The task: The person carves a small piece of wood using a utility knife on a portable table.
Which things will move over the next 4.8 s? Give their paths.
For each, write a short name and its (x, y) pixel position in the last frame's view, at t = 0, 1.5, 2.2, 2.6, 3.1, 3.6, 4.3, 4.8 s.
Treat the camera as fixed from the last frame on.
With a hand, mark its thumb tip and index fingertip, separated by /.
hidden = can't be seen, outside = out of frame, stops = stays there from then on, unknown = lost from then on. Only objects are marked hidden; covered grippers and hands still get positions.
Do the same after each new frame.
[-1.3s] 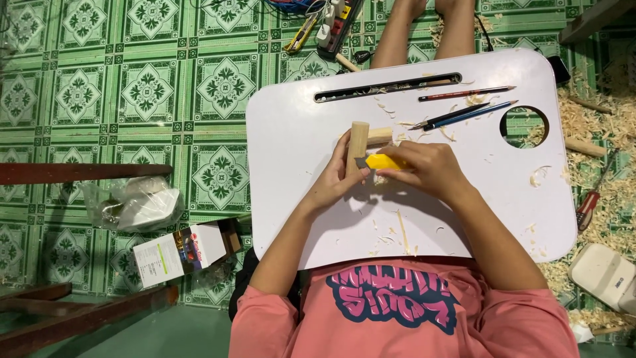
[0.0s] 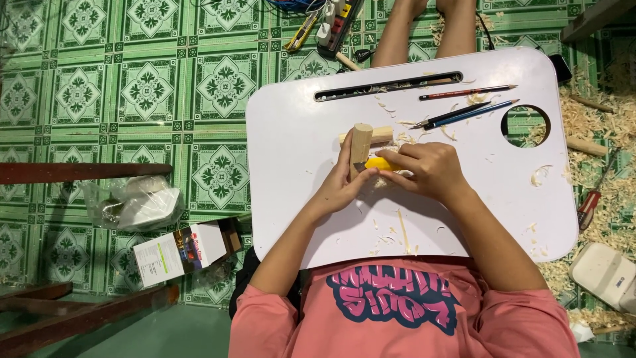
left hand: (374, 171)/(353, 128) (378, 174)/(355, 132) (372, 171)/(356, 134) (373, 174)/(353, 132) (373, 170)/(356, 132) (373, 174)/(356, 132) (374, 176)/(361, 141) (374, 174)/(364, 135)

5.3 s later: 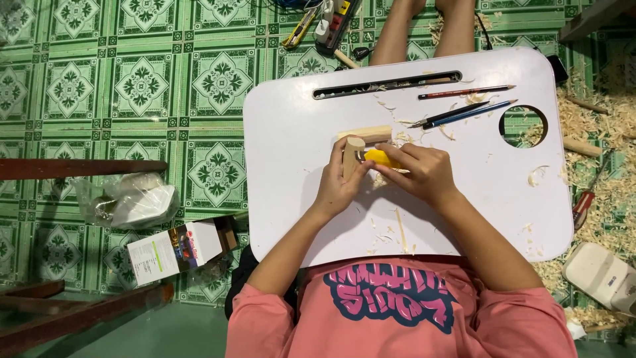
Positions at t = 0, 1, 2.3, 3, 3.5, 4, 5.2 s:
left hand: (372, 163)/(357, 136) (374, 169)/(356, 131) (369, 172)/(359, 139) (365, 163)/(362, 141) (366, 164)/(359, 135) (356, 155)/(352, 132) (374, 167)/(359, 141)

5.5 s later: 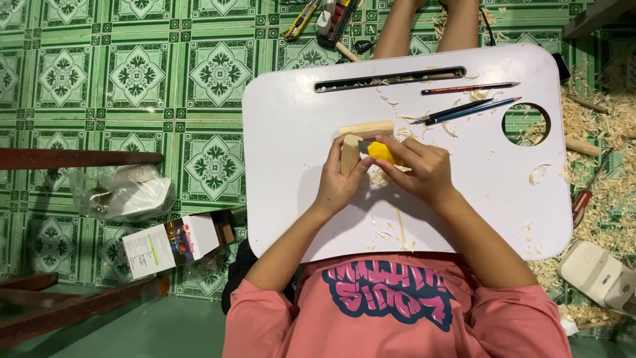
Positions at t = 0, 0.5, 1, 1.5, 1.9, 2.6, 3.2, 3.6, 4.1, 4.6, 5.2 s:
left hand: (373, 158)/(358, 135) (374, 162)/(360, 134) (369, 162)/(357, 115) (369, 165)/(354, 125) (372, 163)/(358, 130) (374, 160)/(367, 141) (367, 172)/(364, 138) (367, 172)/(357, 131) (371, 168)/(360, 137) (375, 157)/(357, 135) (369, 161)/(358, 132)
right hand: (377, 158)/(379, 138) (381, 158)/(381, 141) (383, 158)/(386, 142) (382, 162)/(384, 149) (381, 159)/(383, 144) (382, 153)/(386, 135) (381, 165)/(387, 150) (381, 166)/(385, 152) (378, 166)/(380, 150) (374, 158)/(377, 140) (377, 162)/(378, 146)

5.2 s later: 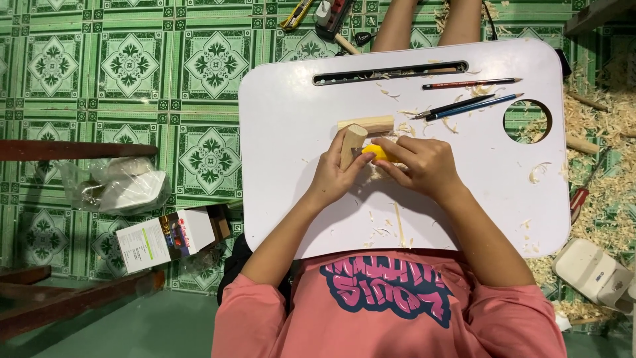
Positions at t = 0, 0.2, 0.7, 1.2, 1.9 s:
right hand: (378, 159)/(379, 142) (377, 156)/(377, 137) (376, 157)/(381, 132) (378, 159)/(377, 138) (385, 149)/(386, 129)

